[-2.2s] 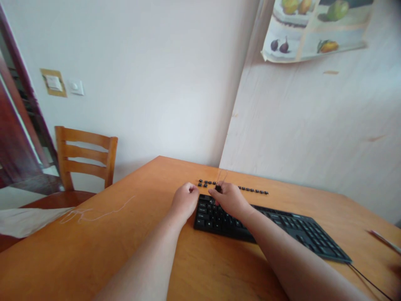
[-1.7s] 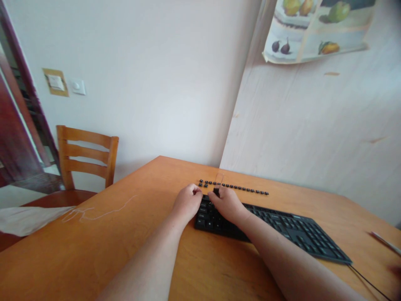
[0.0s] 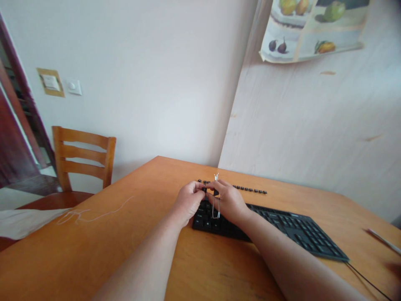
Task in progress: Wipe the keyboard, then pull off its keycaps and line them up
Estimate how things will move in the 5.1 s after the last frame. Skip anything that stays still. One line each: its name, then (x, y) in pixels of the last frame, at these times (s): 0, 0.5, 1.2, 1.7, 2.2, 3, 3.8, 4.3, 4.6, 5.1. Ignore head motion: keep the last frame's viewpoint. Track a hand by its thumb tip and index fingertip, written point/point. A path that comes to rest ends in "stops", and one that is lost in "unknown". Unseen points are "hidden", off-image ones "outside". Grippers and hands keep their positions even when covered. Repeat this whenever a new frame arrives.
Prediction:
wire keycap puller with black handle: (216, 191) (222, 184) (216, 185) (215, 185) (215, 185) (230, 180) (220, 190) (223, 189) (225, 188) (228, 182)
black keycap: (204, 190) (213, 182) (209, 186) stops
black keycap: hidden hidden hidden hidden hidden hidden hidden hidden (217, 202) (212, 193)
left hand: (205, 194)/(207, 188) (191, 187)/(191, 184) (189, 189)/(190, 186) (189, 190)/(191, 186) (189, 190)/(191, 187) (191, 189)/(193, 189) (200, 194)/(203, 193) (205, 199)/(209, 199) (205, 199)/(208, 198) (211, 197)/(212, 194)
right hand: (209, 195)/(205, 189) (217, 186)/(215, 184) (212, 187)/(211, 185) (212, 188)/(212, 186) (212, 188)/(211, 186) (221, 181)/(223, 183) (213, 191)/(217, 198) (217, 191)/(218, 197) (220, 190)/(221, 195) (219, 181)/(223, 189)

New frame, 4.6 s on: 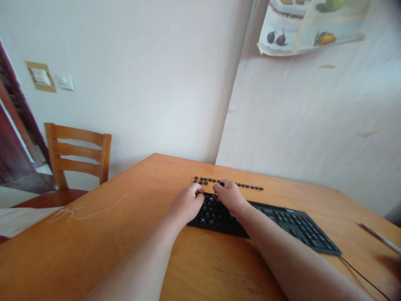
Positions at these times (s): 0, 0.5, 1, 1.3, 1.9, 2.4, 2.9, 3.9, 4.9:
black keycap: (214, 198) (208, 190) (204, 186) (202, 185) (212, 180) (213, 182) stops
left hand: (201, 196)/(205, 195) (207, 194)/(208, 190) (206, 190)/(205, 187) (204, 189)/(204, 185) (198, 183)/(196, 181) (193, 185)/(193, 182) (194, 186)/(194, 184) (194, 186)/(193, 184) (195, 188)/(197, 186)
right hand: (216, 187)/(217, 192) (215, 177)/(219, 186) (212, 177)/(209, 174) (208, 189)/(205, 184) (217, 182)/(216, 180) (216, 184)/(215, 183) (215, 183)/(214, 184) (213, 182)/(211, 183) (216, 188)/(222, 195)

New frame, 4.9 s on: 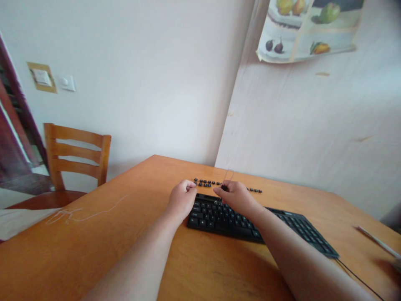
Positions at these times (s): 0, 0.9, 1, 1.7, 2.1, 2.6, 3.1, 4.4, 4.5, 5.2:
wire keycap puller with black handle: (225, 188) (225, 190) (225, 189) (224, 184) (219, 192) (225, 185) (222, 183) (233, 188) (232, 189) (225, 193)
black keycap: hidden hidden hidden (210, 190) (206, 188) (214, 183) stops
left hand: (195, 190)/(196, 188) (201, 197)/(205, 196) (201, 198)/(204, 197) (211, 193)/(209, 190) (208, 193)/(206, 186) (201, 186)/(199, 183) (193, 185)/(192, 184) (200, 192)/(201, 191) (200, 192)/(201, 192) (204, 197)/(207, 198)
right hand: (216, 190)/(222, 197) (219, 193)/(221, 198) (221, 192)/(222, 198) (213, 184)/(215, 189) (212, 193)/(208, 188) (217, 187)/(217, 184) (218, 187)/(218, 186) (223, 191)/(228, 196) (223, 192)/(227, 197) (221, 195)/(224, 201)

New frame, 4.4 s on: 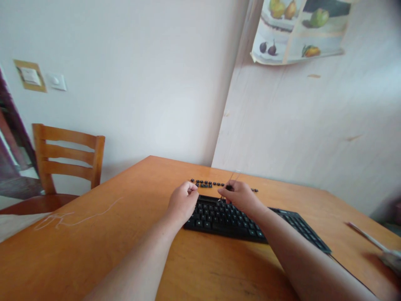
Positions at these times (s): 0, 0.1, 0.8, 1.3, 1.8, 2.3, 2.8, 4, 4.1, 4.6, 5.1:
wire keycap puller with black handle: (229, 188) (228, 189) (222, 194) (233, 187) (226, 189) (220, 198) (228, 185) (237, 180) (238, 179) (234, 192) (227, 195)
black keycap: hidden hidden hidden (223, 199) (211, 196) (207, 193) (216, 184) stops
left hand: (196, 192)/(198, 192) (196, 193)/(198, 192) (200, 198)/(204, 198) (201, 201)/(204, 200) (213, 196)/(212, 195) (208, 195)/(207, 189) (199, 187)/(196, 185) (197, 190)/(197, 189) (198, 191)/(199, 191) (200, 195)/(203, 195) (202, 197)/(205, 198)
right hand: (220, 191)/(225, 196) (219, 192)/(224, 197) (217, 195)/(220, 202) (226, 187)/(227, 197) (215, 188)/(216, 195) (212, 198)/(208, 193) (221, 187)/(220, 185) unknown

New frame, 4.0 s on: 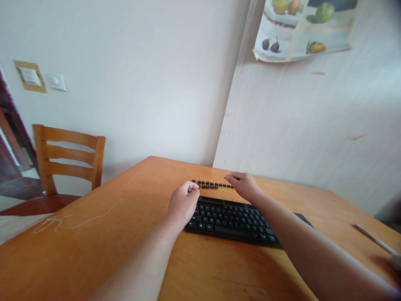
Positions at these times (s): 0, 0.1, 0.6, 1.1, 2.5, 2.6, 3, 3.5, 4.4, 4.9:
wire keycap puller with black handle: (240, 180) (241, 180) (237, 193) (230, 197) (230, 198) (228, 200) (237, 185) (229, 185) (228, 187) (259, 201)
black keycap: hidden hidden hidden hidden (214, 195) (213, 195) (225, 184) (222, 186) stops
left hand: (199, 191)/(199, 190) (200, 192)/(201, 192) (202, 196)/(204, 196) (203, 199)/(207, 199) (216, 197)/(213, 190) (216, 197)/(212, 189) (207, 190)/(204, 187) (203, 189)/(201, 187) (204, 190)/(202, 188) (207, 189)/(207, 186)

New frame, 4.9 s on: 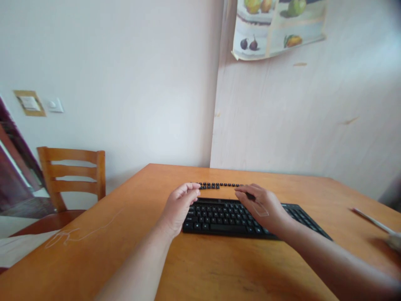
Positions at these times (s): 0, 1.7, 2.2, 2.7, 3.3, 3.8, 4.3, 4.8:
wire keycap puller with black handle: (251, 197) (287, 214) (287, 214) (287, 213) (285, 213) (285, 214) (286, 210) (285, 206)
right hand: (240, 195)/(235, 194) (280, 210)/(269, 204) (279, 210)/(270, 204) (279, 209)/(269, 204) (278, 209)/(268, 204) (277, 209)/(267, 204) (278, 205)/(272, 198) (273, 202)/(270, 204)

